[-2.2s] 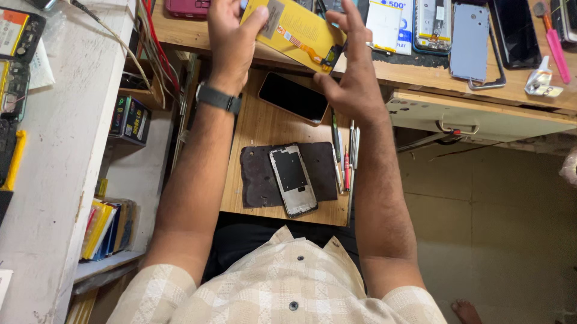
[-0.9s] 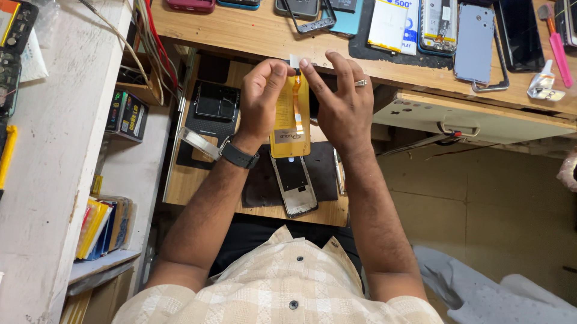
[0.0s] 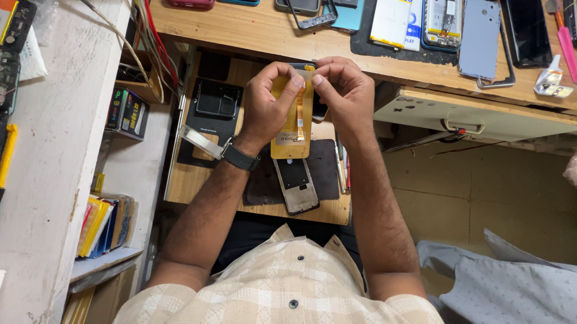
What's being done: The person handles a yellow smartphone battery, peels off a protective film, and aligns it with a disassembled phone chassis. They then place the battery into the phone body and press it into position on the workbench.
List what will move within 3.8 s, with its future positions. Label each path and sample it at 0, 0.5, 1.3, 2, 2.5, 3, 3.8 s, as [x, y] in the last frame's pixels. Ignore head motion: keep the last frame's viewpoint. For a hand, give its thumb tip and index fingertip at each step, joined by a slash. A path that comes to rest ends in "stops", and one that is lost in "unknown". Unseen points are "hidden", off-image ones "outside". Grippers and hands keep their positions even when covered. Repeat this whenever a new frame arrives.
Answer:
left hand: [301, 77]/[298, 82] [298, 89]/[296, 70] [301, 93]/[305, 73] [297, 95]/[295, 81] [296, 96]/[293, 78] [296, 80]/[295, 78] [298, 92]/[293, 76]
right hand: [316, 78]/[315, 76] [326, 69]/[326, 71] [331, 71]/[331, 72] [322, 77]/[322, 78] [319, 76]/[319, 77] [316, 76]/[316, 77] [315, 78]/[316, 81]

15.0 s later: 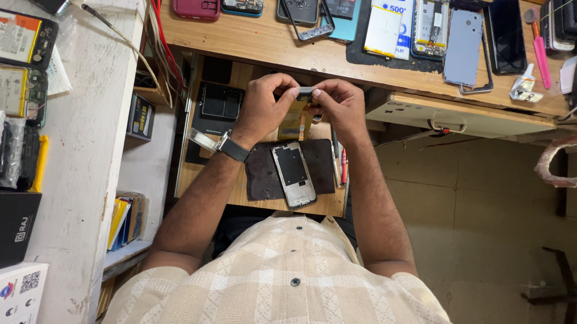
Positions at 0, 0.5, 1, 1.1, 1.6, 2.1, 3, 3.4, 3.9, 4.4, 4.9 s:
left hand: [297, 90]/[296, 88] [297, 90]/[295, 87] [296, 91]/[296, 88] [296, 92]/[296, 87] [299, 96]/[305, 91] [298, 104]/[303, 98] [310, 88]/[300, 77] [305, 96]/[298, 84] stops
right hand: [316, 90]/[314, 90] [315, 92]/[314, 90] [316, 93]/[314, 91] [316, 92]/[315, 90] [317, 99]/[317, 90] [320, 98]/[319, 89] [310, 96]/[318, 88] [312, 92]/[318, 87] [309, 98]/[318, 88] [310, 100]/[318, 92] [312, 105]/[320, 90]

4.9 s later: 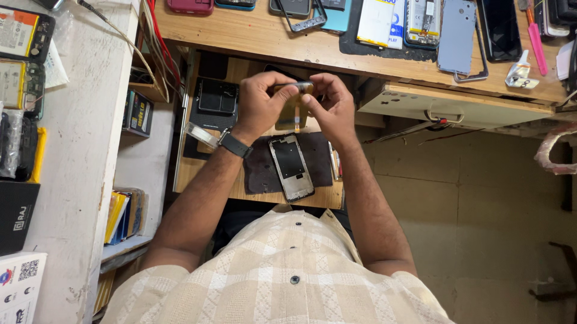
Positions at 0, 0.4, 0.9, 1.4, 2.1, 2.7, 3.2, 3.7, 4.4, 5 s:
yellow phone display panel with flex cable: [292, 106] [290, 88] [314, 107] [307, 100] [302, 90] [307, 102] [268, 74] [233, 55] [284, 81] [306, 150]
clear protective film: hidden hidden hidden hidden [303, 89] [327, 86] [336, 49] [302, 55] [258, 63] [258, 63]
left hand: [297, 86]/[294, 83] [261, 57]/[257, 54] [299, 103]/[313, 114] [298, 111]/[310, 79] [281, 117]/[300, 69] [287, 126]/[312, 83] [257, 98]/[272, 59] [224, 93]/[231, 33] [252, 79]/[272, 65] [250, 152]/[256, 148]
right hand: [305, 98]/[312, 82] [308, 106]/[313, 93] [329, 77]/[342, 54] [321, 80]/[343, 58] [301, 109]/[306, 79] [348, 65]/[349, 57] [347, 67]/[356, 52] [260, 69]/[248, 45] [296, 84]/[283, 79] [314, 147]/[306, 147]

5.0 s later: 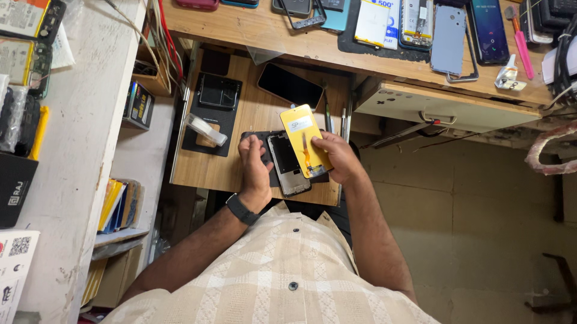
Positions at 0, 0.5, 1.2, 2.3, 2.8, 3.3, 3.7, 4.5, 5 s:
yellow phone display panel with flex cable: [307, 141] [309, 140] [328, 120] [385, 17] [368, 25] [361, 32] [396, 34] [409, 46] [385, 52]
silver and black phone chassis: [288, 164] [289, 160] [295, 141] [273, 22] [268, 24] [270, 28] [266, 38] [287, 96] [292, 147]
left hand: [252, 140]/[259, 138] [251, 140]/[257, 137] [277, 130]/[294, 125] [240, 15]/outside [247, 28]/[267, 0] [257, 42]/[268, 4] [250, 46]/[263, 10] [264, 91]/[284, 71] [293, 130]/[303, 129]
right hand: [314, 137]/[307, 138] [318, 138]/[309, 137] [338, 121]/[326, 116] [392, 39]/[393, 9] [355, 53]/[384, 16] [350, 59]/[379, 19] [388, 58]/[403, 22] [422, 69]/[403, 32] [410, 64]/[378, 36]

